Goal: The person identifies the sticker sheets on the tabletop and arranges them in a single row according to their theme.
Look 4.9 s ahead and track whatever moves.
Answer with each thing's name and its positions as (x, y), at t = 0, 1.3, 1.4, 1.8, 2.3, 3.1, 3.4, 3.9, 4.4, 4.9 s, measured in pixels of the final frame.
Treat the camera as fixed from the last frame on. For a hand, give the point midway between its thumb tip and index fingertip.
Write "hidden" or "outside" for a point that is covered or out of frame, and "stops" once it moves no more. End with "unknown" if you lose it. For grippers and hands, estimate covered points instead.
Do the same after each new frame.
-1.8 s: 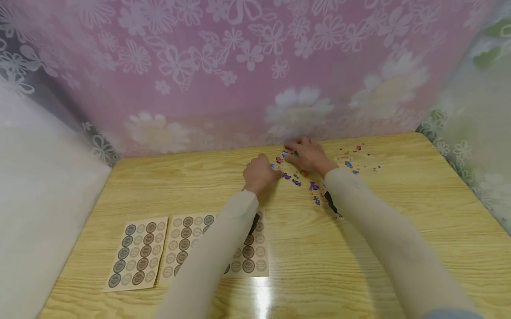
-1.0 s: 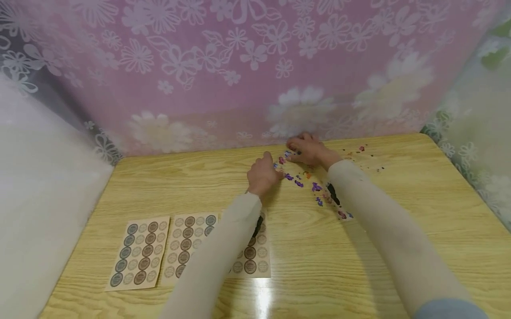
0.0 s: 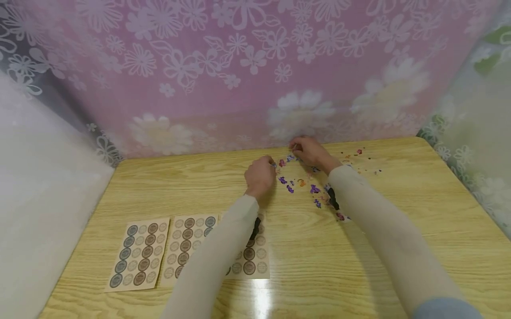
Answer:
clear sticker sheet with ponies around its border: (297, 173) (303, 211) (303, 217) (300, 236) (299, 241) stops
left hand: (279, 165) (287, 189) (288, 195) (284, 211) (284, 216) (284, 216) (284, 216) (281, 205) (295, 190) (312, 188)
right hand: (296, 150) (320, 185) (320, 192) (318, 209) (316, 217) (316, 218) (316, 218) (322, 203) (340, 188) (355, 184)

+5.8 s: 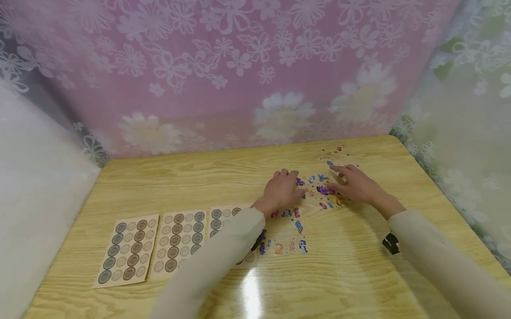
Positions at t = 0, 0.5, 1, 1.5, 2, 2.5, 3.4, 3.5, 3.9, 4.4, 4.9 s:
clear sticker sheet with large purple and pink ponies: (319, 192) (319, 192) (320, 192) (321, 192) (321, 192) (326, 192) (337, 220) (337, 224) (336, 227) stops
left hand: (307, 181) (306, 183) (306, 184) (306, 182) (307, 182) (308, 175) (317, 200) (316, 201) (316, 204) (314, 206) (312, 205)
right hand: (334, 176) (331, 177) (331, 179) (332, 179) (333, 177) (338, 171) (351, 196) (350, 199) (348, 203) stops

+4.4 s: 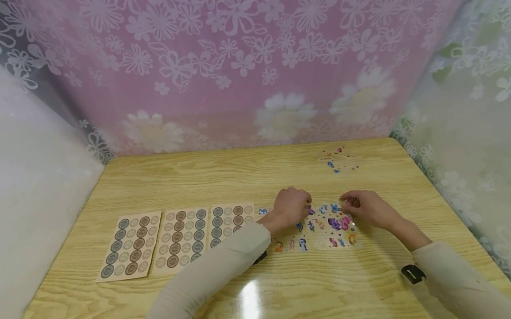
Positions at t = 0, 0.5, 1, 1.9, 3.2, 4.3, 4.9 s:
clear sticker sheet with a few small stickers: (339, 160) (339, 160) (339, 160) (339, 160) (319, 168) (296, 175) (295, 176)
left hand: (315, 205) (312, 205) (317, 190) (325, 174) unknown
right hand: (346, 203) (345, 204) (348, 192) (357, 156) (325, 164) (309, 160) (305, 163)

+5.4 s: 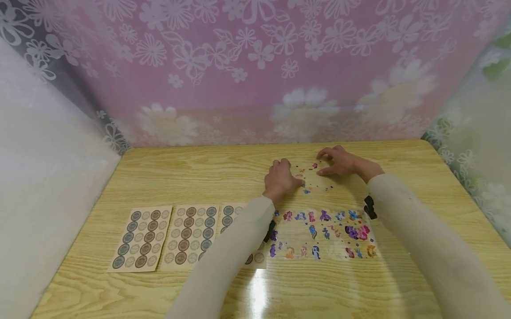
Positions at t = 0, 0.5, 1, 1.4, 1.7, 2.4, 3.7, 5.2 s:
clear sticker sheet with a few small stickers: (312, 178) (311, 178) (313, 180) (315, 181) (314, 181) (313, 180) (338, 175) (403, 230)
left hand: (302, 175) (303, 173) (303, 173) (302, 170) (301, 172) (302, 173) (322, 158) (381, 206)
right hand: (322, 164) (323, 169) (322, 171) (328, 165) (325, 164) (327, 168) (354, 153) (418, 208)

